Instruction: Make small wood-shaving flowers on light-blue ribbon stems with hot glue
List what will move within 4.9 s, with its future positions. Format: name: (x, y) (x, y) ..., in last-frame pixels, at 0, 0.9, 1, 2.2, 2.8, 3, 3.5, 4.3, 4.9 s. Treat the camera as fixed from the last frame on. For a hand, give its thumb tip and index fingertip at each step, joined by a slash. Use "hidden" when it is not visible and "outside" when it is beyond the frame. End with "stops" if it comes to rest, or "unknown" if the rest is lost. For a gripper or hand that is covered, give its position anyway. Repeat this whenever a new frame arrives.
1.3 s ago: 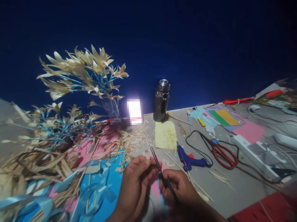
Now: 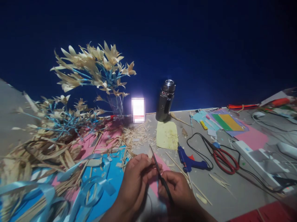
black-handled scissors: (160, 175) (159, 177) (160, 175) (165, 179) (160, 170) (159, 171) (159, 171) (166, 176) (186, 159)
small wood-shaving flower: (150, 157) (147, 159) (146, 160) (147, 158) (150, 160) (150, 161) (150, 161) (147, 160) (155, 166)
left hand: (154, 159)/(148, 166) (150, 163)/(145, 170) (149, 161)/(145, 169) (153, 161)/(149, 163) (156, 163)/(150, 168) (155, 163)/(150, 167) (154, 163)/(149, 167) (151, 162)/(145, 170) (149, 169)/(157, 167)
right hand: (156, 192)/(164, 192) (152, 191)/(165, 194) (154, 189)/(164, 194) (157, 194)/(170, 191) (158, 181)/(170, 185) (158, 182)/(170, 187) (158, 179)/(169, 187) (159, 191)/(168, 195) (176, 172)/(170, 165)

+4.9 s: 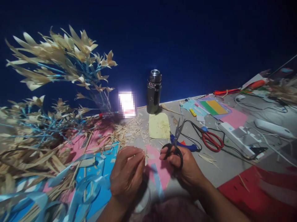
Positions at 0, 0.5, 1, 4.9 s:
black-handled scissors: (175, 144) (206, 137) hidden hidden
small wood-shaving flower: (145, 155) (146, 157) (141, 147) (119, 144)
left hand: (140, 159)/(146, 156) (142, 157)/(148, 155) (147, 151)/(144, 154) (126, 144)/(125, 148)
right hand: (166, 158)/(162, 153) (188, 145)/(191, 146) unknown

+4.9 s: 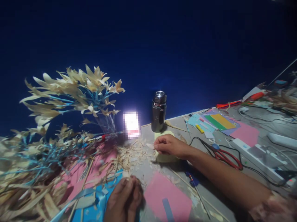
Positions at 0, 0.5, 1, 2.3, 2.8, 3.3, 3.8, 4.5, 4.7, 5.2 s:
small wood-shaving flower: (129, 176) (153, 173) (153, 176) (159, 182) (161, 184) (164, 185) (164, 190) (156, 181) (154, 182) (159, 181)
wood-shaving petal: (155, 151) (160, 175) (163, 178) (168, 173) (169, 178) (170, 177) (170, 180) (164, 180) (165, 183) (170, 182)
left hand: (137, 178)/(135, 181) (160, 176)/(152, 176) (161, 179)/(156, 178) (160, 185)/(162, 187) (160, 186)/(163, 186) (160, 186)/(165, 183) (159, 189)/(169, 186) (166, 185)/(162, 184) (163, 185)/(160, 184) (172, 185)/(167, 186)
right hand: (153, 146)/(155, 151) (168, 175)/(166, 179) (166, 178)/(165, 182) (171, 175)/(171, 173) (171, 179)/(173, 179) (169, 180)/(171, 179) (169, 183)/(171, 181) (169, 187)/(167, 184) (171, 190)/(170, 192) (173, 178)/(174, 181)

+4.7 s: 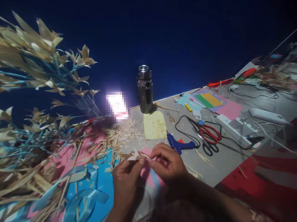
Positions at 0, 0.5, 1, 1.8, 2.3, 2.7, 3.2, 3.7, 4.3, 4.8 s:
small wood-shaving flower: (135, 157) (141, 155) (140, 158) (136, 148) (144, 137) (146, 138) stops
wood-shaving petal: (146, 157) (150, 155) (149, 158) (145, 148) (150, 138) (153, 138) (155, 139) stops
blue hot glue gun: (178, 144) (178, 144) (178, 144) (178, 143) (181, 139) (178, 145) (178, 144) (177, 147) (175, 149) (181, 139)
left hand: (144, 158)/(142, 158) (152, 158)/(149, 159) (151, 159)/(148, 160) (147, 149)/(141, 150) (153, 137)/(148, 142) (153, 139)/(151, 144) (154, 141)/(152, 145) (156, 141)/(153, 145) (155, 141)/(152, 145) (157, 143)/(153, 144)
right hand: (151, 162)/(150, 163) (152, 151)/(155, 154) (150, 159)/(150, 158) (185, 150)/(174, 139) (186, 145)/(179, 137) (180, 155)/(174, 150) (182, 156)/(177, 151) (179, 158)/(175, 152) (172, 155)/(176, 152) (188, 143)/(182, 138)

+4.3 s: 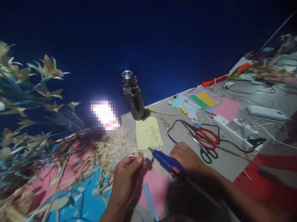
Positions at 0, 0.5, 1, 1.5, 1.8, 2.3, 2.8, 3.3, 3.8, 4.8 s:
small wood-shaving flower: (135, 155) (134, 158) (139, 163) (136, 174) (143, 185) (145, 179) (145, 184) (143, 192) stops
wood-shaving petal: (146, 155) (145, 157) (152, 162) (153, 163) (154, 165) (145, 173) (145, 177) (146, 179) (144, 183) (143, 186)
blue hot glue gun: (169, 163) (177, 148) (178, 156) stops
left hand: (144, 158)/(141, 162) (145, 161)/(142, 161) (150, 167)/(147, 163) (143, 177)/(144, 176) (141, 183)/(148, 181) (140, 179)/(144, 179) (142, 182)/(140, 180) (139, 189)/(136, 188) stops
right hand: (166, 169)/(172, 164) (185, 151)/(178, 146) (153, 167)/(154, 163) (157, 163)/(155, 164) (154, 167)/(159, 163) (151, 170)/(150, 170) (151, 174)/(149, 180) (151, 177)/(149, 179) (149, 184)/(145, 185) (148, 185)/(142, 188)

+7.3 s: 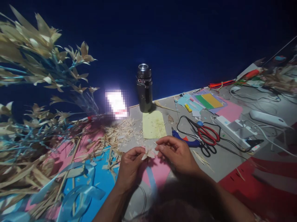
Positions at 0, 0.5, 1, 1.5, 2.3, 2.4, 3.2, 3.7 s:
small wood-shaving flower: (149, 152) (146, 153) (149, 154) (145, 154) (146, 152) (148, 152) (142, 152) (131, 150)
left hand: (148, 155)/(145, 154) (149, 155)/(145, 153) (147, 153)/(146, 154) (146, 152)/(143, 154) (147, 154)/(144, 154) (148, 155)/(145, 154) (146, 153)/(141, 151) (136, 146)/(132, 150)
right hand: (158, 148)/(156, 146) (151, 150)/(152, 155) (150, 150)/(152, 154) (148, 150)/(148, 155) (151, 153)/(148, 154) (153, 154)/(148, 154) (153, 154)/(150, 153) (164, 180)/(161, 184)

